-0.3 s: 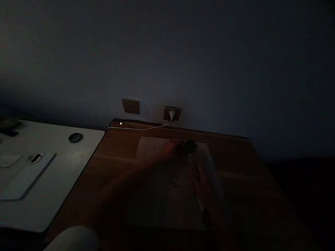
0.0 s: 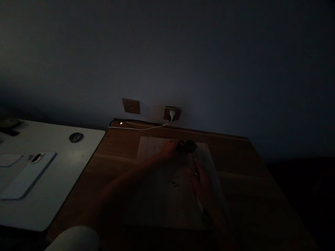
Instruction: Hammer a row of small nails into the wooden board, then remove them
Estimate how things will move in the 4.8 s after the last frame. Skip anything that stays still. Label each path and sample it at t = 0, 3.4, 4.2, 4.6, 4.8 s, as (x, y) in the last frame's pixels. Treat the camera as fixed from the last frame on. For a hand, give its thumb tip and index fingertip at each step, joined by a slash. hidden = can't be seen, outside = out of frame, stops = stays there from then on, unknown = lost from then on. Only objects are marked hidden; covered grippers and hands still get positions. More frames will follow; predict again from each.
black rubber mallet with white handle: (194, 167) (196, 178) stops
left hand: (181, 152)/(185, 144) (168, 187)/(168, 188) (170, 179)/(172, 178) (167, 148)/(171, 146) (168, 149)/(172, 148)
right hand: (189, 169)/(191, 164) (191, 179)/(192, 176) stops

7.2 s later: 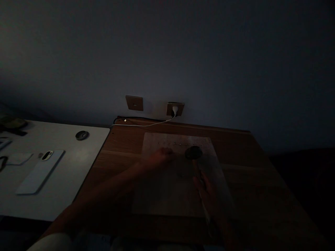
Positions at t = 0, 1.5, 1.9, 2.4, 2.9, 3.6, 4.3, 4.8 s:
black rubber mallet with white handle: (198, 172) (181, 158) (181, 159) (198, 166) (197, 168) (188, 162) (178, 156) (178, 157)
left hand: (172, 160)/(175, 160) (166, 145)/(171, 136) (167, 146)/(171, 136) (181, 184)/(181, 186) (179, 174)/(180, 175) (163, 144)/(166, 142) (162, 143)/(166, 136) (162, 144)/(166, 136)
right hand: (194, 175)/(194, 171) (175, 159)/(176, 156) (176, 160)/(176, 157) (192, 168)/(192, 166) (192, 170)/(194, 166) unknown

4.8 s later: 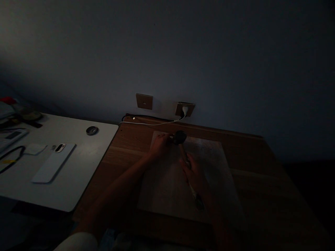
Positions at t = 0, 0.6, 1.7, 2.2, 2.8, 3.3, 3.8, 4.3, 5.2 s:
black rubber mallet with white handle: (186, 158) (184, 159) (211, 169) (193, 165) (182, 160) (178, 157) (205, 178) (267, 179) (267, 179)
square wooden board: (189, 174) (189, 174) (189, 174) (189, 174) (189, 174) (189, 174) (189, 174) (188, 175) (239, 176)
small metal nail: hidden hidden hidden (169, 139) (167, 138) (164, 135) (167, 138) (179, 144) (179, 144)
left hand: (169, 143)/(174, 136) (168, 143)/(173, 135) (190, 185)/(188, 186) (163, 143)/(167, 141) (165, 143)/(168, 140) (163, 143)/(168, 135) (164, 144)/(168, 138) (154, 142)/(158, 145) (203, 177)/(206, 168)
right hand: (180, 159)/(180, 156) (178, 160)/(178, 156) (204, 169)/(205, 174) (188, 167)/(187, 165) (177, 160)/(176, 156) (172, 158)/(172, 155) (202, 174)/(197, 180) (195, 182)/(194, 179) (272, 204)/(269, 189)

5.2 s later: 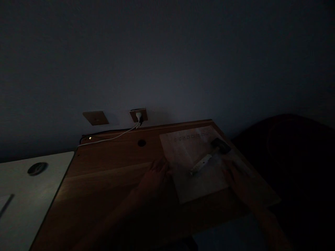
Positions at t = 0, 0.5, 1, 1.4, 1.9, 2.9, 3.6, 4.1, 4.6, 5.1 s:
black rubber mallet with white handle: (211, 155) (211, 155) (211, 155) (211, 155) (160, 172) (168, 174) stops
square wooden board: (200, 160) (206, 159) (174, 163) (147, 174) (147, 175) stops
left hand: (169, 174)/(171, 164) (188, 181)/(190, 168) (141, 186)/(148, 175) (111, 207)/(117, 192) (118, 204)/(124, 201) (125, 193)/(130, 189) (122, 150)/(127, 150) (124, 150)/(129, 151) (126, 150)/(130, 153) (127, 148)/(130, 148)
right hand: (226, 173)/(223, 162) (246, 166)/(246, 165) (215, 176)/(216, 171) (190, 180)/(190, 174) (173, 163)/(175, 154) (181, 157)/(181, 152) (163, 143)/(163, 145) (158, 145)/(156, 146) (154, 146)/(150, 147) (148, 148)/(144, 147)

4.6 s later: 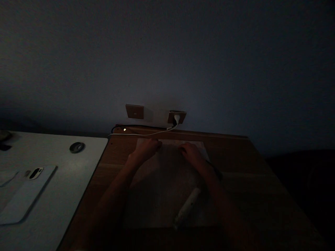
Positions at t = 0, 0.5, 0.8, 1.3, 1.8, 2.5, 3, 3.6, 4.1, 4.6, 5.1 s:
bunch of small nails: hidden hidden hidden hidden hidden (168, 168) (172, 175) (165, 171) (173, 170) (180, 169) (186, 167)
left hand: (155, 148)/(158, 151) (158, 146)/(160, 147) (158, 139)/(162, 137) (158, 149)/(163, 149) (161, 149)/(162, 150) (168, 157)/(170, 159) (172, 166)/(172, 170) (173, 164)/(171, 170) (174, 159)/(169, 168) (179, 167)/(182, 169) (136, 184)/(137, 173)
right hand: (182, 151)/(178, 150) (176, 150)/(171, 149) (175, 149)/(170, 148) (169, 149)/(164, 150) (171, 146)/(166, 146) (170, 167)/(160, 163) (202, 171)/(197, 169) (211, 185)/(206, 183) (208, 185)/(203, 184) (205, 186)/(199, 184) (222, 193)/(219, 188)

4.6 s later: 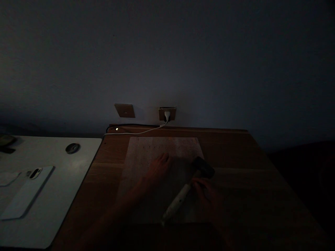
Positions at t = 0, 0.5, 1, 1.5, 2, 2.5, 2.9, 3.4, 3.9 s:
black rubber mallet with white handle: (191, 184) (191, 184) (191, 184) (191, 184) (191, 184) (191, 184) (197, 186) (210, 192) hidden
square wooden board: (165, 177) (167, 177) (162, 183) (124, 182) (121, 182) (168, 178) (171, 179) stops
bunch of small nails: (175, 166) (182, 164) stops
left hand: (172, 164)/(174, 166) (128, 181)/(130, 171) (121, 190)/(121, 181) (78, 184)/(79, 180) (81, 184)/(80, 180) (123, 193)/(130, 182) (152, 180)/(157, 174) (171, 178)/(173, 177) (171, 172)/(171, 174)
right hand: (196, 183)/(191, 181) (215, 189)/(214, 184) unknown

